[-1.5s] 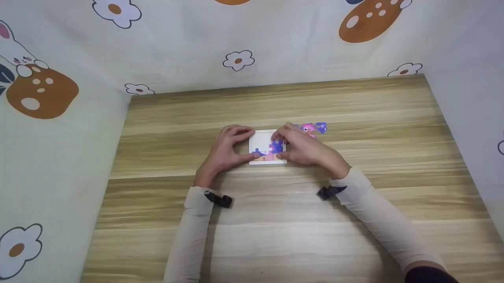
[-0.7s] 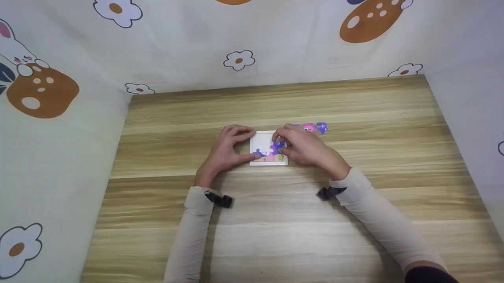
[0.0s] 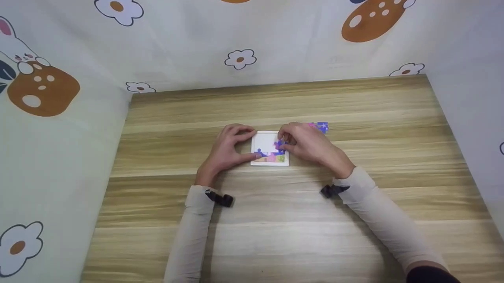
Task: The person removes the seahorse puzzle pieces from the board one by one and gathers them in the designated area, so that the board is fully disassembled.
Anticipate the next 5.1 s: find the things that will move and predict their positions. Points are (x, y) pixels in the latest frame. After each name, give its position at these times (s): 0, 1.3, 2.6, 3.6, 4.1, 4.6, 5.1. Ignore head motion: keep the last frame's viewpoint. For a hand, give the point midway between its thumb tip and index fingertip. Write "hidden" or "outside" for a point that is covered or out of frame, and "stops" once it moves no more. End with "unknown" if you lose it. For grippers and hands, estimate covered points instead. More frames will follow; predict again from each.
blue puzzle piece with pink tab: (280, 145) (282, 143) (281, 134) (316, 133) (327, 135) (326, 143) (327, 140)
right hand: (277, 146) (281, 147) (280, 139) (316, 138) (327, 138) (328, 141) (329, 143)

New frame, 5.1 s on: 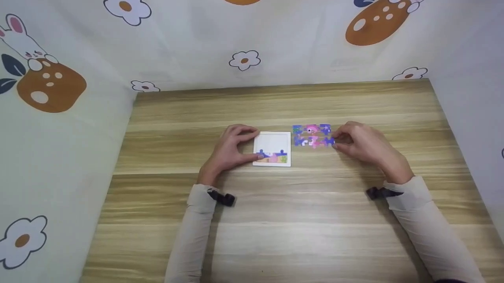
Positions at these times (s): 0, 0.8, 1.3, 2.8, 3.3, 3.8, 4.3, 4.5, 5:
right hand: (331, 145) (330, 144) (324, 140) (262, 156) (258, 156) stops

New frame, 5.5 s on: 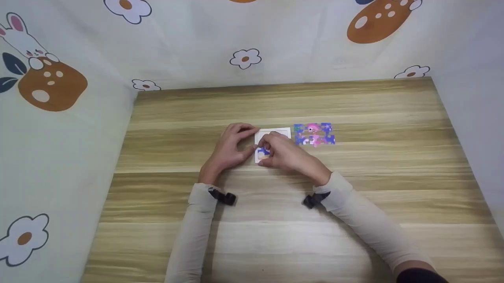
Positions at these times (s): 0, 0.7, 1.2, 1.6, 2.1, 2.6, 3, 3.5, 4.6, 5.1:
blue and peach corner puzzle piece: (263, 153) (264, 152) (264, 150) (263, 150) (269, 154) (287, 156) (302, 154) (301, 155) (302, 152) hidden
right hand: (256, 158) (257, 156) (257, 153) (257, 156) (265, 159) (281, 161) (294, 159) (297, 159) (295, 156) (287, 154)

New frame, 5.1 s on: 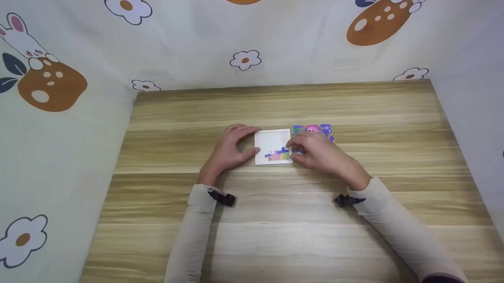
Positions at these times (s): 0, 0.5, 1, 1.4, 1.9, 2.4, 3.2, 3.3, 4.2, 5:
pink edge puzzle piece: (274, 156) (274, 156) (274, 157) (274, 156) (273, 156) (275, 155) (274, 155) (274, 156) (299, 152) (314, 154)
right hand: (287, 155) (268, 159) (268, 159) (268, 159) (269, 159) (268, 158) (267, 159) (267, 159) (294, 156) (311, 159)

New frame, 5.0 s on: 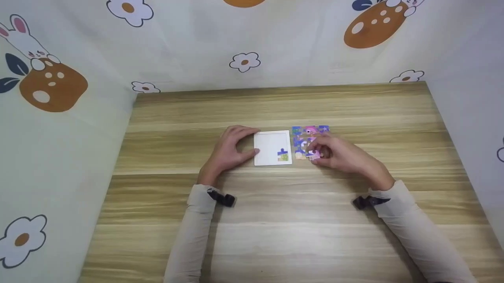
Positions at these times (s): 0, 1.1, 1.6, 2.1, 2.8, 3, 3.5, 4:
right hand: (309, 160) (309, 159) (301, 157) (283, 159) (278, 159) stops

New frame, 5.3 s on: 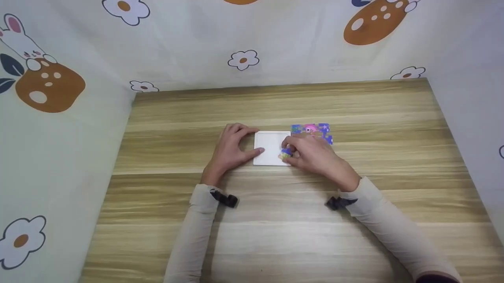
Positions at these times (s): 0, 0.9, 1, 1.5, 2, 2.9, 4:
blue and green corner puzzle piece: (285, 154) (282, 156) (283, 156) (287, 150) (304, 145) (327, 152) (328, 153)
right hand: (280, 157) (278, 156) (278, 156) (284, 150) (303, 142) (324, 148) (328, 156)

